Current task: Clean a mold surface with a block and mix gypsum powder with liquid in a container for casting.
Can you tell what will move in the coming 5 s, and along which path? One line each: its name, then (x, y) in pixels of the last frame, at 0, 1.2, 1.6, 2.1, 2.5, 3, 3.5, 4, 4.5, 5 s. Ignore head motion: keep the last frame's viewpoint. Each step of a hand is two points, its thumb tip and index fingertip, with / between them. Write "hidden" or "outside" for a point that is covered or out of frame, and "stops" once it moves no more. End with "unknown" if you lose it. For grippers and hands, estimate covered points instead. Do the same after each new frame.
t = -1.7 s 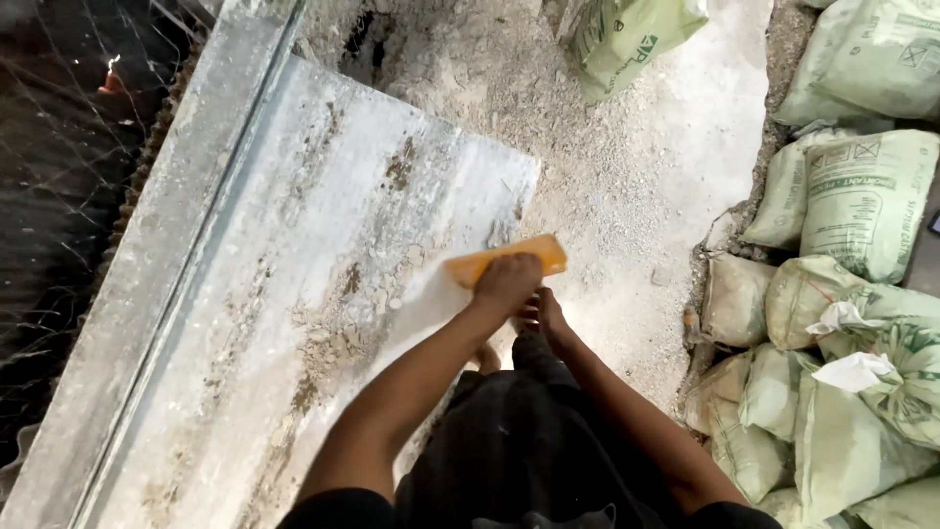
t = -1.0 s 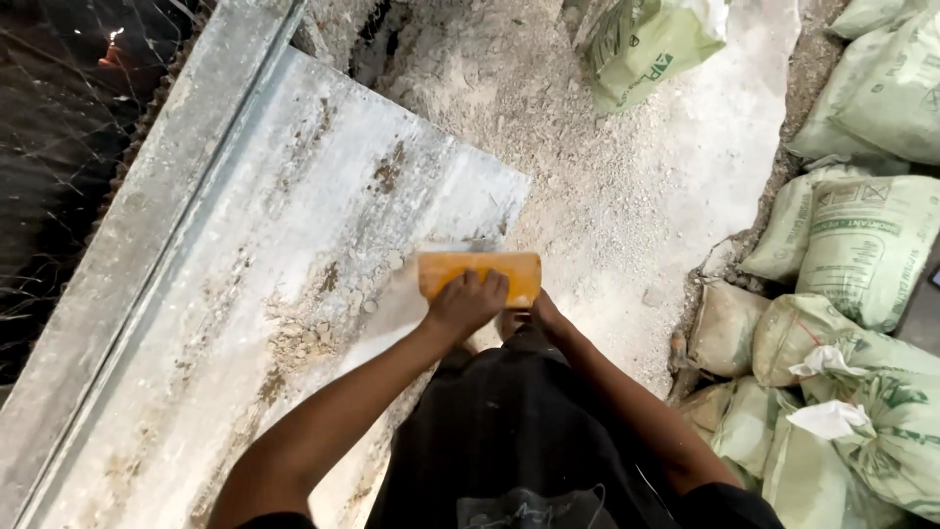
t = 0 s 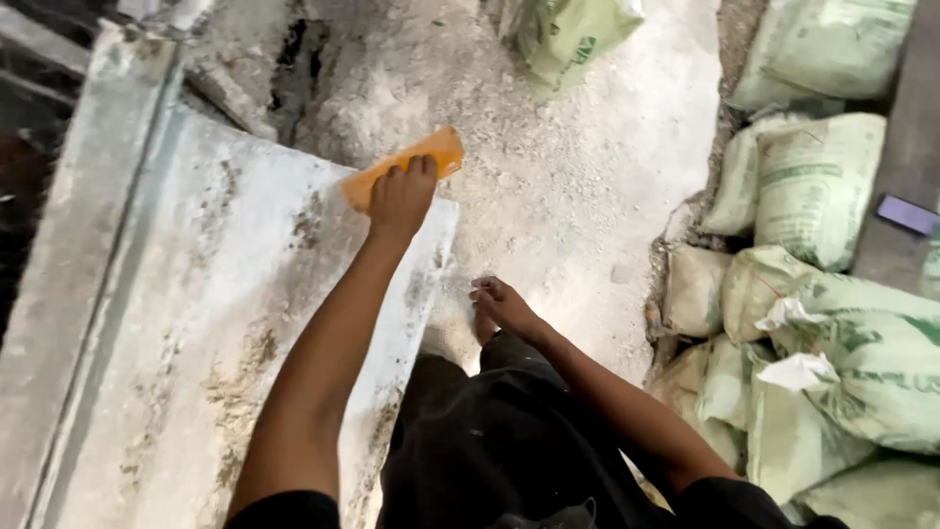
orange plastic scraper: (402, 168) (366, 429) (406, 239) (415, 278) (445, 276) (472, 207) (468, 198) (479, 220) (465, 158) (435, 220)
left hand: (416, 173)/(420, 164) (384, 449)/(390, 420) (417, 253)/(423, 252) (429, 282)/(433, 279) (459, 283)/(464, 272) (483, 211)/(489, 208) (486, 205)/(492, 204) (487, 223)/(495, 222) (488, 159)/(495, 168) (446, 263)/(436, 252)
right hand: (476, 293)/(471, 283) (467, 286)/(471, 247) (469, 298)/(466, 255) (483, 279)/(480, 242) (499, 270)/(493, 232) (531, 254)/(522, 234) (527, 251)/(520, 243) (523, 252)/(521, 246) (513, 252)/(512, 250) (524, 240)/(521, 232)

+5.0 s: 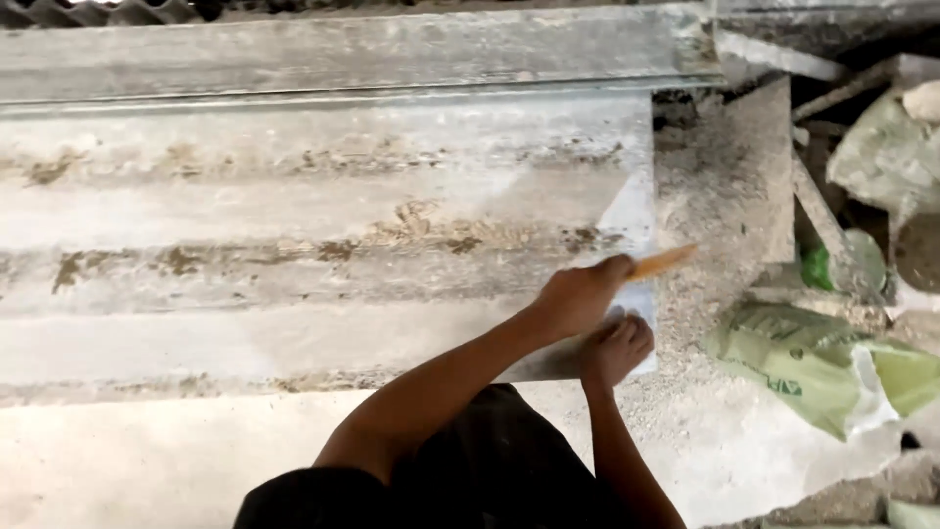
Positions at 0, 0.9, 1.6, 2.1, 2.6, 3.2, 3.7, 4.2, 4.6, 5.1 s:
orange plastic scraper: (655, 264) (266, 262) (363, 250) (386, 265) (495, 233) (573, 225) (482, 274) (499, 266) (654, 236) (581, 311)
left hand: (615, 284)/(616, 270) (266, 251)/(244, 240) (361, 241)/(345, 228) (379, 258)/(363, 239) (486, 221)/(476, 193) (565, 219)/(564, 187) (482, 264)/(461, 246) (492, 257)/(478, 246) (658, 228)/(651, 194) (582, 306)/(560, 284)
right hand: (614, 326)/(619, 321) (603, 291)/(613, 273) (579, 284)/(597, 263) (573, 276)/(596, 254) (579, 277)/(602, 252) (589, 283)/(618, 262) (648, 305)/(670, 285) (661, 321)/(681, 304) (661, 327)/(675, 308) (671, 329)/(680, 305)

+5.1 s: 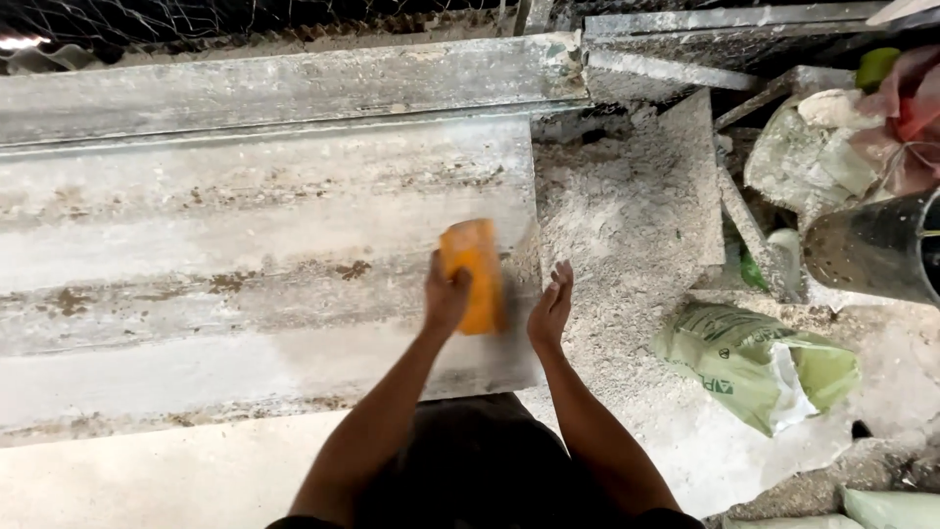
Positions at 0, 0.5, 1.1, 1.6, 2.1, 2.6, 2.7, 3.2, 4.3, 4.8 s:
orange plastic scraper: (474, 275) (557, 268) (283, 313) (138, 426) outside outside outside outside outside outside
left hand: (472, 268)/(454, 252) (553, 254)/(538, 228) (234, 342)/(229, 331) (35, 500)/(53, 484) outside outside outside outside outside outside
right hand: (560, 283)/(569, 261) (604, 270)/(614, 256) (415, 237)/(413, 246) (146, 365)/(168, 374) outside outside outside outside outside outside

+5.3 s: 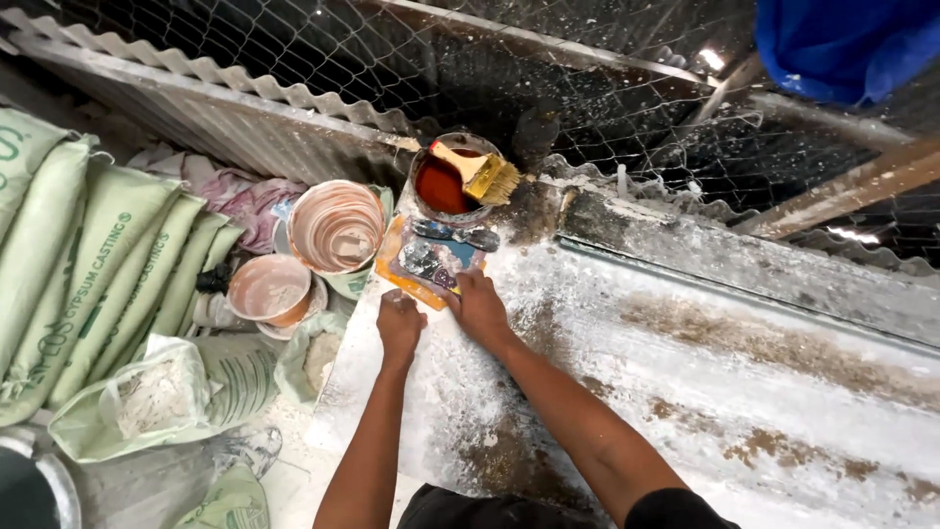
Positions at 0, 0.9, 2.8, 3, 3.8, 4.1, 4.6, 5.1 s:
long olive green cornice mold: (764, 267) outside (841, 440) (825, 458) outside outside outside outside
left hand: (406, 298)/(400, 293) (685, 245)/(682, 206) (597, 434)/(606, 429) (577, 447)/(579, 441) (569, 515)/(564, 511) outside outside outside
right hand: (441, 290)/(459, 279) (716, 406)/(733, 389) (881, 470)/(866, 470) (889, 509)/(865, 513) outside outside outside outside/(754, 528)

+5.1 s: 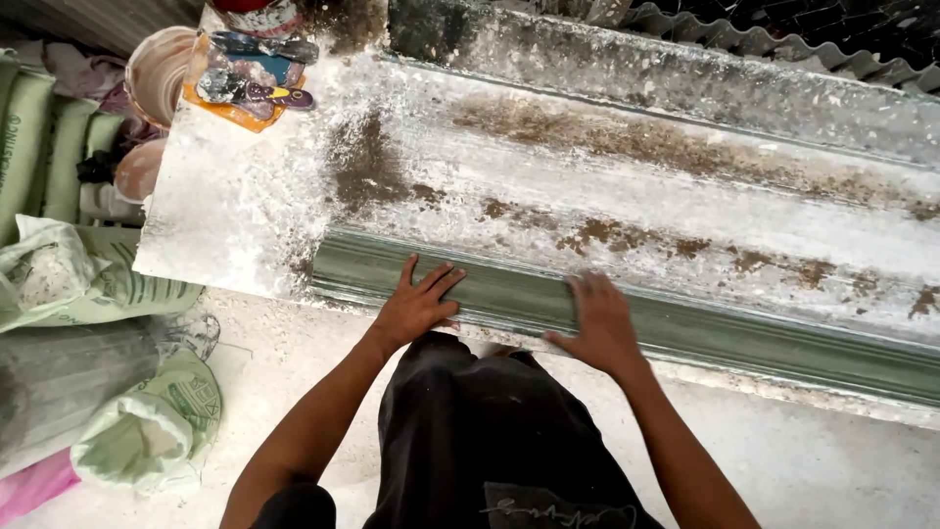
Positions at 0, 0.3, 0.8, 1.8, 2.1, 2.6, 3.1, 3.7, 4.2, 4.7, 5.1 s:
long olive green cornice mold: (676, 326) (656, 325) (646, 323) (809, 357) stops
long dark green cornice mold: (690, 85) (690, 85) (690, 85) (690, 85) (690, 85) (769, 77) (815, 118) (801, 213) (749, 237) (761, 252) (761, 241)
left hand: (458, 328)/(448, 307) (456, 327)/(449, 305) (337, 250)/(318, 246) (440, 161)/(445, 141) (487, 85)/(495, 49) (499, 58)/(493, 18) (509, 76)/(498, 52) (473, 203)/(483, 193) unknown
right hand: (551, 338)/(574, 281) (498, 335)/(491, 263) (495, 332)/(494, 257) (553, 214)/(601, 197) (541, 192)/(594, 180) (536, 185)/(590, 173) (560, 200)/(597, 183) (799, 239)/(770, 223) (733, 250)/(722, 267) (745, 268)/(727, 271) (758, 264)/(721, 274)

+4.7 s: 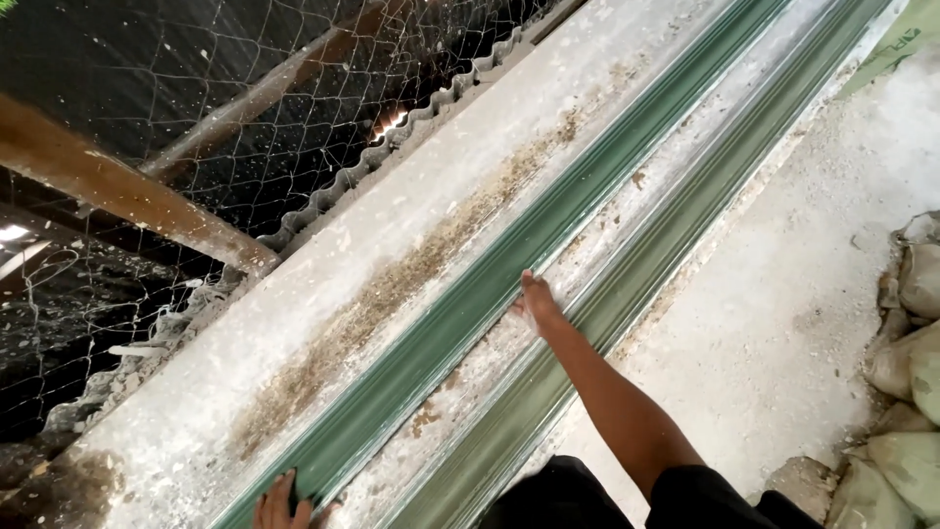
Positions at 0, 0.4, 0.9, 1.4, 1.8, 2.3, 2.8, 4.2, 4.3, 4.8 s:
long dark green cornice mold: (514, 262) (505, 256) (487, 286) (481, 307) (391, 377) (337, 438) stops
left hand: (332, 503)/(304, 510) (353, 492)/(327, 492) (338, 476)/(326, 480) (345, 475)/(310, 455) outside outside outside outside outside outside
right hand: (526, 273)/(525, 280) (532, 257)/(526, 284) (566, 258)/(557, 268) (564, 259)/(569, 275) (442, 367)/(458, 380) outside outside outside outside outside

